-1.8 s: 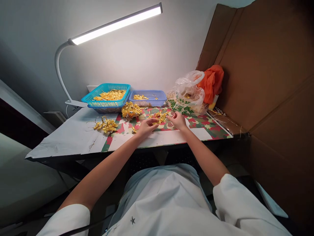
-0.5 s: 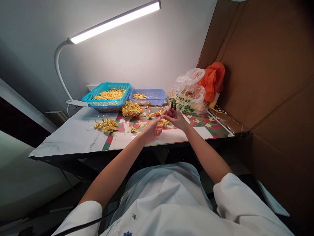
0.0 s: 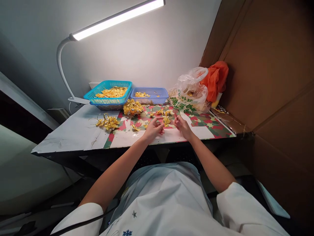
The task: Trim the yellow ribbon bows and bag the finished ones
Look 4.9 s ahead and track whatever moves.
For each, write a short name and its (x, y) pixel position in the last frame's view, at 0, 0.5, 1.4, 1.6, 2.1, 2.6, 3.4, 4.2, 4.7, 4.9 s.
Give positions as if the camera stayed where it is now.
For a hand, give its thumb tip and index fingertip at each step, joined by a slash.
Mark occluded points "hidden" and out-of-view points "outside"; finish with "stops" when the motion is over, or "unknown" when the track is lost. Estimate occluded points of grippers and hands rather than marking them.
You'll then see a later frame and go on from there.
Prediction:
small dark thread snips: (177, 118) (172, 122) (172, 123) stops
right hand: (174, 119)/(176, 123) (171, 124)/(173, 128) (171, 125)/(173, 128) (171, 125)/(173, 129) (170, 125)/(172, 129) (169, 125)/(172, 128) (170, 123)/(172, 128) (170, 127)/(173, 130) stops

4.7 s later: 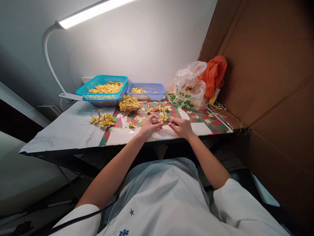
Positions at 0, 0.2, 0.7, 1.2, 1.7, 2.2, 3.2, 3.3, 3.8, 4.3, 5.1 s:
small dark thread snips: (168, 121) (168, 121) (168, 121) (173, 116) (171, 106) (163, 109) (167, 120) (167, 121) (166, 122) (168, 120) (170, 119)
yellow ribbon bow: (164, 119) (164, 119) (164, 119) (164, 117) (122, 122) (115, 127) stops
yellow ribbon bow: hidden hidden hidden hidden (162, 118) (160, 119) (162, 121) (162, 121) (162, 122) (162, 121) (153, 128)
left hand: (166, 123)/(158, 120) (166, 123)/(158, 119) (166, 123)/(158, 119) (166, 121)/(157, 119) (120, 125)/(120, 123) (155, 128)/(157, 129) (164, 124)/(161, 122) (165, 124)/(161, 123) (165, 125)/(162, 125) (163, 123)/(161, 123) (151, 129)/(148, 127)
right hand: (168, 123)/(171, 126) (168, 123)/(171, 125) (168, 123)/(171, 126) (174, 118)/(177, 123) (169, 116)/(173, 114) (162, 118)/(166, 115) (167, 123)/(171, 126) (166, 123)/(170, 125) (165, 124)/(170, 128) (168, 121)/(172, 126) (170, 120)/(175, 125)

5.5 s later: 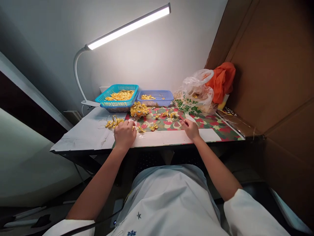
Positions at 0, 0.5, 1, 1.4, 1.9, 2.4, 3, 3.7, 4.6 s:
small dark thread snips: (182, 119) (178, 110) (185, 107) (176, 114) (181, 117) (172, 128) (172, 127) (171, 127) (178, 113)
yellow ribbon bow: (173, 115) (173, 117) (182, 120) (173, 128) (170, 127) (169, 124) (170, 123) (169, 123) (157, 127)
left hand: (134, 128)/(135, 128) (162, 133)/(163, 134) (174, 137)/(175, 138) (172, 128)/(169, 126) (171, 129)/(166, 128) (169, 127)/(164, 124) (169, 126)/(164, 125) (170, 126)/(164, 124) (154, 130)/(155, 126)
right hand: (180, 121)/(185, 127) (177, 117)/(180, 116) (181, 113)/(187, 114) (170, 121)/(176, 120) (173, 118)/(179, 121) (171, 130)/(174, 132) (171, 130)/(174, 131) (171, 129)/(175, 133) (173, 121)/(179, 119)

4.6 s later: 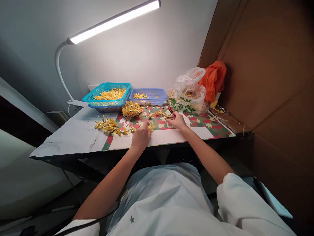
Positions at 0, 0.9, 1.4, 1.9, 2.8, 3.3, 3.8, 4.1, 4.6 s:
small dark thread snips: (172, 112) (165, 110) (174, 116) (178, 125) (170, 124) stops
yellow ribbon bow: (167, 116) (161, 122) (165, 124) (164, 124) (164, 124) (164, 123) stops
left hand: (147, 130)/(149, 126) (164, 134)/(163, 132) (169, 124)/(164, 123) (166, 126)/(162, 124) (167, 127)/(164, 126) stops
right hand: (166, 120)/(172, 118) (163, 117)/(165, 116) (166, 121)/(167, 121) (166, 127)/(174, 130) (168, 126)/(170, 128) (168, 127)/(169, 128) (168, 128)/(169, 128) (167, 127)/(169, 128) (167, 125)/(171, 128)

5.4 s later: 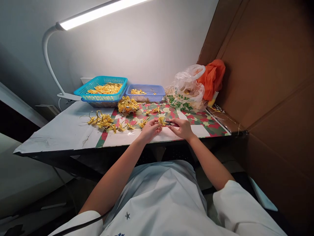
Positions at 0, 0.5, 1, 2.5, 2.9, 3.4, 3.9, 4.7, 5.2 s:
small dark thread snips: (169, 123) (168, 127) (168, 123) (169, 118) (157, 116) (159, 105) (165, 107) (177, 108) (168, 109)
yellow ribbon bow: (161, 121) (162, 122) (162, 119) (162, 121) (136, 122) stops
yellow ribbon bow: (156, 110) (156, 110) (156, 110) (156, 110) (156, 110) (155, 110) (157, 113) (161, 119) (158, 119)
left hand: (164, 125)/(161, 122) (165, 123)/(161, 124) (165, 122)/(161, 124) (164, 127)/(163, 122) (166, 128)/(164, 132) (162, 126)/(160, 118) (161, 121)/(159, 114) (157, 116)/(158, 113) (156, 110)/(157, 110)
right hand: (167, 126)/(168, 123) (162, 130)/(163, 124) (162, 123)/(163, 124) (164, 120)/(167, 123) (155, 120)/(157, 120) (157, 113)/(160, 110) unknown

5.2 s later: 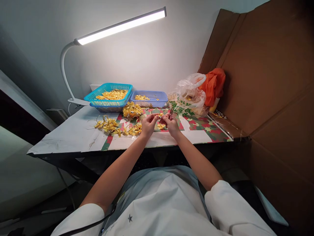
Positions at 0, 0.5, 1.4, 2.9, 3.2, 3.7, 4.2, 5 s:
small dark thread snips: (171, 114) (175, 115) (174, 117) (167, 125) stops
left hand: (159, 116)/(160, 116) (154, 120)/(159, 117) (166, 123)/(165, 122) (166, 129)/(165, 121) stops
right hand: (161, 114)/(168, 119) (165, 116)/(171, 120) (163, 116)/(168, 122) (166, 127)/(168, 126) (166, 127)/(168, 125) (166, 127)/(168, 126) stops

